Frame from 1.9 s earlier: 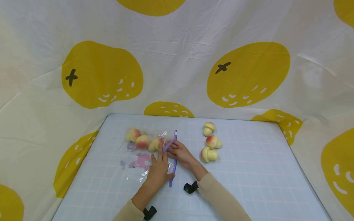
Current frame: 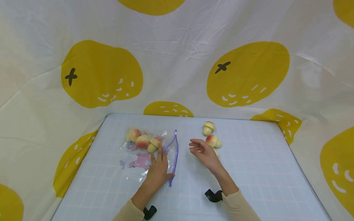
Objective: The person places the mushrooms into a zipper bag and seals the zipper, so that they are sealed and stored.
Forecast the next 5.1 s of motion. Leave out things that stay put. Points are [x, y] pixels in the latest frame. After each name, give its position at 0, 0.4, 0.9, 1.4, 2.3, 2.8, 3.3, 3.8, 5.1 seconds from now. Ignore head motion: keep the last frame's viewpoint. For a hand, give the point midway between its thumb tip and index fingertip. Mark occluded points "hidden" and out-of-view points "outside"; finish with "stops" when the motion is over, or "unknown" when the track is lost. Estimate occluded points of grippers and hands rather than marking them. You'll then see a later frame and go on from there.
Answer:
cream toy mushroom with red-tipped cap: [215, 154] [215, 154] [215, 154] [215, 154] [208, 154] [209, 154] [208, 154] [198, 154] [170, 146]
right hand: [190, 147] [201, 144] [215, 143] [221, 145] [215, 153] [215, 154] [214, 155] [205, 154] [174, 147]

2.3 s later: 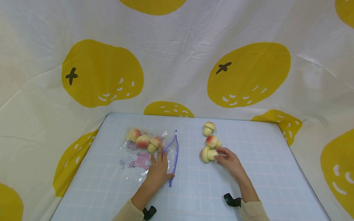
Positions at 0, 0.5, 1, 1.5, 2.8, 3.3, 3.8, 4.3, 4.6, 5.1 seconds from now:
cream toy mushroom with red-tipped cap: [209, 155] [209, 155] [208, 155] [199, 154] [170, 146] [163, 145] [156, 142] [155, 139] [155, 138] [157, 141]
right hand: [215, 154] [215, 155] [214, 155] [205, 154] [174, 147] [171, 147] [167, 150] [167, 150] [166, 149] [172, 150]

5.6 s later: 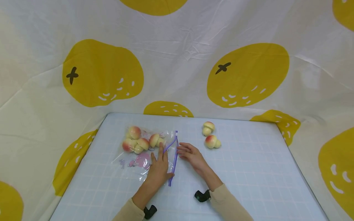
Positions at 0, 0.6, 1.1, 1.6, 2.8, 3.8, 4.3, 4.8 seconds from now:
cream toy mushroom with red-tipped cap: [212, 142] [212, 142] [212, 142] [212, 142] [212, 142] [212, 142] [206, 142] [193, 145]
right hand: [180, 149] [190, 148] [198, 148] [211, 143] [218, 141] [216, 144] [209, 144] [197, 147]

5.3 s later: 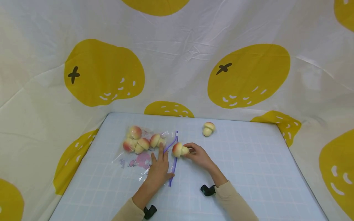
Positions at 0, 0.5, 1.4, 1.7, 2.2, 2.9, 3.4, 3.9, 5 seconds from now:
cream toy mushroom with red-tipped cap: [180, 150] [172, 151] [160, 147] [157, 147] stops
right hand: [184, 151] [173, 152] [168, 150] [167, 149] [169, 148] [167, 151] [172, 151] [181, 150] [208, 138]

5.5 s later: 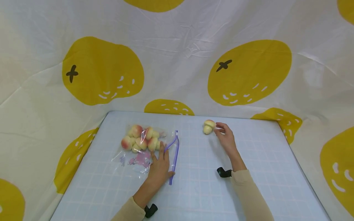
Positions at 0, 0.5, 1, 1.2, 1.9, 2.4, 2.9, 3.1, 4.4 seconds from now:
cream toy mushroom with red-tipped cap: [209, 126] [209, 126] [209, 127] [209, 127] [209, 127] [206, 132] [197, 138] [195, 139] [176, 150]
right hand: [216, 127] [214, 122] [212, 123] [212, 123] [213, 124] [209, 128] [200, 134] [196, 136] [176, 146]

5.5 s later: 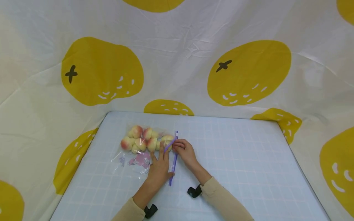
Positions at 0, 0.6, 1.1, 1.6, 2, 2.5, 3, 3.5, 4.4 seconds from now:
left hand: [170, 162] [170, 162] [170, 162] [171, 163] [173, 162] [173, 159] [168, 153] [169, 136] [178, 127]
right hand: [174, 145] [168, 146] [168, 146] [174, 148] [181, 148] [187, 147] [190, 144] [191, 141] [186, 134]

